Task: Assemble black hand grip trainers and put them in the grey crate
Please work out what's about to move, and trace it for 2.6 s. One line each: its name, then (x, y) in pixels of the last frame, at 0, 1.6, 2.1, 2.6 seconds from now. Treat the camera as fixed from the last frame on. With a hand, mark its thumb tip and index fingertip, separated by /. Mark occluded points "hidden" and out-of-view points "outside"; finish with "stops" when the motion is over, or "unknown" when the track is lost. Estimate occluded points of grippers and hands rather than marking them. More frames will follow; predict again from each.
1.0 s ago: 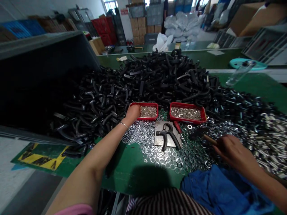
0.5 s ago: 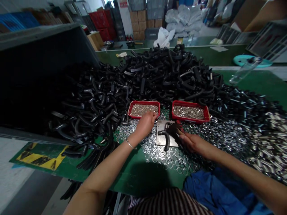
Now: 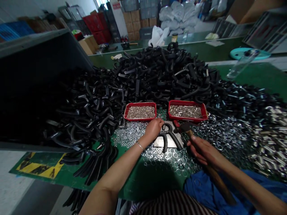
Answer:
wooden-handled hammer: (203, 157) (195, 146) (199, 135) hidden
black hand grip trainer: (169, 136) (169, 136) (165, 143) (72, 165)
left hand: (163, 122)/(164, 124) (170, 146)/(163, 144) (158, 152)/(155, 150) (78, 170)/(80, 164)
right hand: (192, 136)/(189, 144) (180, 138)/(182, 141) (189, 136)/(187, 129) (165, 150)/(166, 143)

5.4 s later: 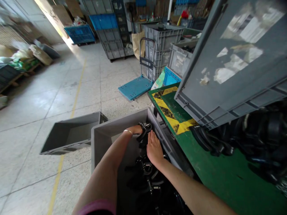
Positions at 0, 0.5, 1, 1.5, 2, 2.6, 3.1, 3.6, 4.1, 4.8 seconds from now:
left hand: (146, 131)/(144, 130) (154, 131)/(152, 129) (173, 149)/(174, 144) outside outside unknown
right hand: (150, 144)/(149, 133) (150, 147)/(149, 137) outside unknown

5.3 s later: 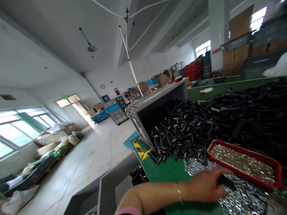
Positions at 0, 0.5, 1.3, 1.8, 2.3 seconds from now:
black grip trainer main handle: (226, 181) outside outside outside outside
small metal spring assembly: hidden outside (258, 185) outside outside
left hand: (224, 193)/(230, 176) outside (272, 196)/(276, 206) outside outside

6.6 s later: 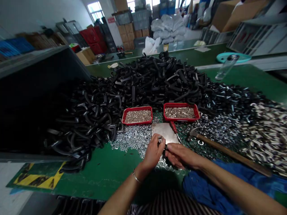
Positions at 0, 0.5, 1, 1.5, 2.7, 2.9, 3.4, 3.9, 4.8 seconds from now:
wooden-handled hammer: (225, 151) (225, 151) (225, 151) (225, 151) (205, 152) (203, 152) (199, 151) (197, 145) (199, 150)
black grip trainer main handle: (163, 147) (162, 147) (164, 137) (161, 138) (164, 138) (164, 138) (166, 137) (170, 142) (173, 137)
left hand: (164, 139)/(164, 142) (163, 140)/(163, 142) (177, 130)/(176, 129) (173, 114)/(174, 115) (165, 131)/(165, 133) (167, 132)/(166, 134) (170, 146)/(165, 126) (165, 135)/(162, 122) (126, 98)/(128, 94)
right hand: (167, 146)/(165, 154) (166, 149)/(166, 157) (192, 148)/(190, 152) (211, 146)/(210, 143) (189, 139)/(186, 136) (188, 140)/(185, 138) (183, 137)/(180, 137) (176, 140)/(173, 138) (184, 132)/(180, 128)

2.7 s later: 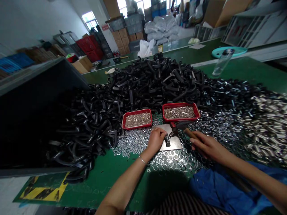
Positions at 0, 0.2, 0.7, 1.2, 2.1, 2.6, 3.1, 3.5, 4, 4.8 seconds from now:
wooden-handled hammer: (207, 151) (205, 151) (201, 151) (198, 144) (201, 149) (199, 146) (201, 145) (199, 142) (203, 146) (203, 146)
black grip trainer main handle: (165, 139) (165, 140) (167, 138) (171, 144) (174, 138) (171, 150) (175, 148) (169, 142) (170, 144) (165, 144)
black hooked grip handle: hidden hidden hidden hidden (116, 93) (159, 143) (163, 138) (157, 134) (163, 140) (160, 136)
left hand: (165, 133)/(166, 135) (167, 133)/(167, 135) (171, 147)/(165, 128) (164, 138)/(161, 124) (124, 102)/(125, 98) (158, 132)/(162, 137) (165, 133)/(167, 134) (158, 134)/(158, 130) (173, 150)/(164, 136) (169, 111)/(169, 114)
right hand: (190, 140)/(187, 136) (189, 141)/(185, 138) (183, 138)/(181, 137) (177, 141)/(174, 140) (184, 132)/(180, 129) (168, 134)/(168, 136) (169, 133)/(171, 135) (164, 131)/(166, 134) (166, 138)/(165, 140) (179, 112)/(180, 113)

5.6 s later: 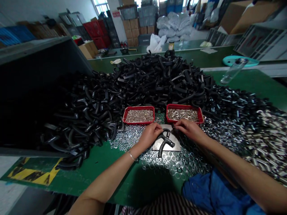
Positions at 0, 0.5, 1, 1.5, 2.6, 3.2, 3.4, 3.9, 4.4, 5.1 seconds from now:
wooden-handled hammer: (204, 154) (204, 154) (203, 154) (206, 152) (211, 153) (211, 153) (211, 153) (211, 153) (211, 153) hidden
black hooked grip handle: (160, 135) (161, 135) (164, 134) (163, 133) (171, 143) (170, 143) stops
red-handled screwdriver: hidden hidden hidden hidden (177, 127) (174, 125) (173, 128) (175, 121) (178, 134) hidden
left hand: (163, 129)/(162, 129) (163, 133)/(163, 136) (167, 134)/(165, 135) (168, 148)/(167, 136) (165, 144)/(162, 133) (164, 144)/(162, 133) (164, 144)/(162, 133) (164, 144)/(162, 133) (156, 132)/(157, 126) (152, 127)/(152, 128)
right hand: (177, 125)/(176, 126) (170, 129)/(171, 130) (178, 130)/(180, 128) (188, 138)/(189, 135) (176, 130)/(179, 128) (169, 126)/(170, 127) (166, 130)/(167, 129) (170, 122)/(169, 123) (181, 128)/(184, 125) (147, 116)/(147, 116)

